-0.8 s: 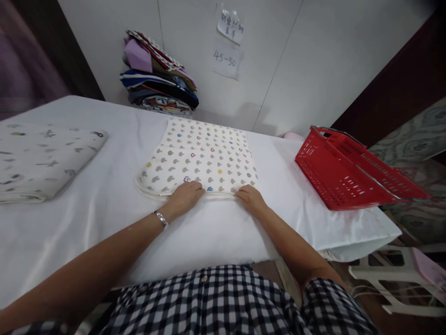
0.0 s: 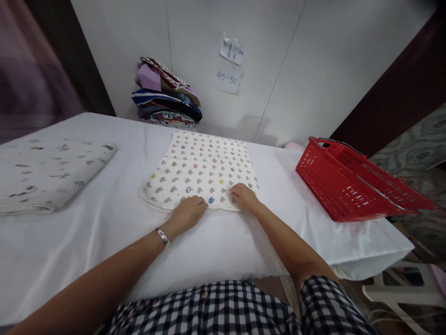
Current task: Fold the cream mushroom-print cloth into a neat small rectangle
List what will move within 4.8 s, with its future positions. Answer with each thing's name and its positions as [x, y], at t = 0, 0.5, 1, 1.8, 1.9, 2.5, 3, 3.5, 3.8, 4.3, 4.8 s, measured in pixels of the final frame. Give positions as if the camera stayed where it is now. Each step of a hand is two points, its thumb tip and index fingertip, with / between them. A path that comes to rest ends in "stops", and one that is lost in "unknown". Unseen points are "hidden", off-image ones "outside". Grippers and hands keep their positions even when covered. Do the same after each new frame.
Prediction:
right hand: [233, 193]/[228, 193] [228, 184]/[225, 184] [216, 184]/[213, 181] [218, 164]/[218, 160] [217, 162]/[217, 158] [218, 162]/[219, 159] [252, 189]/[251, 183] [249, 200]/[247, 193] [255, 202]/[251, 198] [245, 208]/[240, 207] [245, 205]/[240, 205]

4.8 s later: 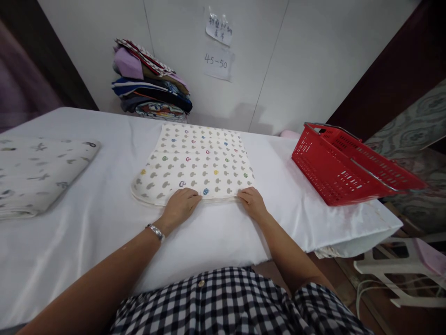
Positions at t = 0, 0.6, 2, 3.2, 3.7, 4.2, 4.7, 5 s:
left hand: [199, 200]/[201, 201] [200, 197]/[205, 195] [220, 198]/[221, 201] [220, 197]/[220, 200] [219, 200]/[221, 201] [218, 199]/[218, 203] [216, 200]/[220, 201] [215, 200]/[221, 201]
right hand: [240, 196]/[236, 196] [235, 197]/[231, 196] [234, 198]/[229, 197] [233, 199]/[229, 199] [234, 199]/[231, 200] [233, 199]/[229, 198] [238, 200]/[232, 198] [261, 199]/[256, 198]

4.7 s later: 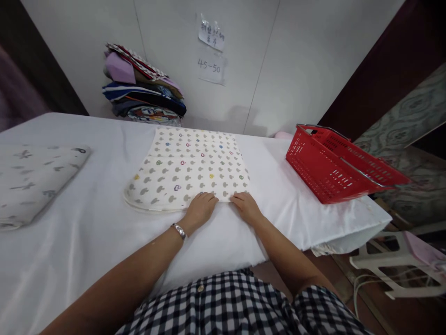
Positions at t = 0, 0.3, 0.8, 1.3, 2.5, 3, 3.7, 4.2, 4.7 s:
left hand: [213, 203]/[216, 204] [211, 203]/[217, 204] [212, 203]/[218, 204] [211, 204]/[218, 204] [199, 205]/[205, 205] [193, 206]/[198, 205] [192, 206]/[196, 207] stops
right hand: [234, 202]/[229, 200] [257, 200]/[253, 199] [252, 199]/[254, 203] [253, 198]/[255, 202] [258, 199]/[258, 198] [215, 204]/[211, 205] [207, 202]/[203, 203] stops

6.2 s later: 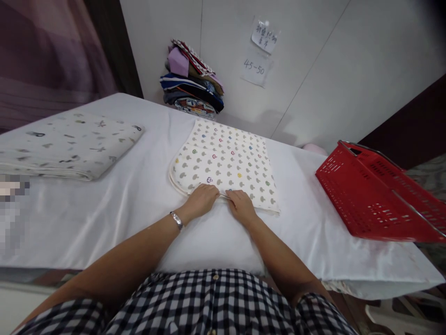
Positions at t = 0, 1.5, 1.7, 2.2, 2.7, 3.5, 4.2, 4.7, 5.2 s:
right hand: [230, 200]/[224, 193] [232, 199]/[229, 199] [232, 199]/[229, 199] [229, 202]/[226, 198] [232, 199]/[226, 196] [231, 197]/[226, 195] [231, 201]/[224, 197] [231, 200]/[225, 197] [257, 205]/[250, 199]

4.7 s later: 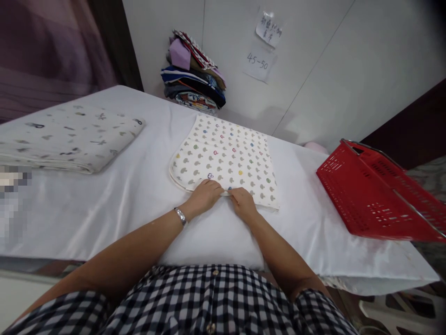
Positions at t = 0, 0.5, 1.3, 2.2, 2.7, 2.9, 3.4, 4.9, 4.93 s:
left hand: [220, 194]/[224, 195] [221, 195]/[220, 198] [228, 202]/[227, 205] [195, 199]/[203, 197] [176, 184]/[171, 179] [183, 186]/[176, 176] [178, 189]/[174, 176] [174, 182]/[180, 180] [174, 182]/[181, 180]
right hand: [232, 196]/[226, 193] [257, 202]/[251, 196] [290, 208]/[282, 202] [227, 203]/[218, 200] [226, 205]/[217, 201] [212, 205]/[206, 201] [187, 188]/[182, 189] [181, 191]/[178, 187] [181, 190]/[178, 187]

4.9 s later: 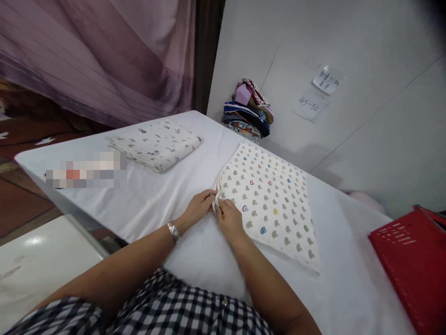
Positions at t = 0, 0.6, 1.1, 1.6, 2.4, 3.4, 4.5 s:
left hand: [214, 197]/[219, 196] [213, 199]/[213, 194] [214, 197]/[214, 191] [216, 200]/[214, 192] [216, 196]/[214, 189] [212, 199]/[210, 188] [216, 203]/[216, 201]
right hand: [218, 206]/[215, 202] [223, 206]/[218, 201] [222, 204]/[218, 207] [226, 203]/[221, 204] [218, 206]/[216, 204] [238, 235]/[232, 225] [225, 218]/[223, 215]

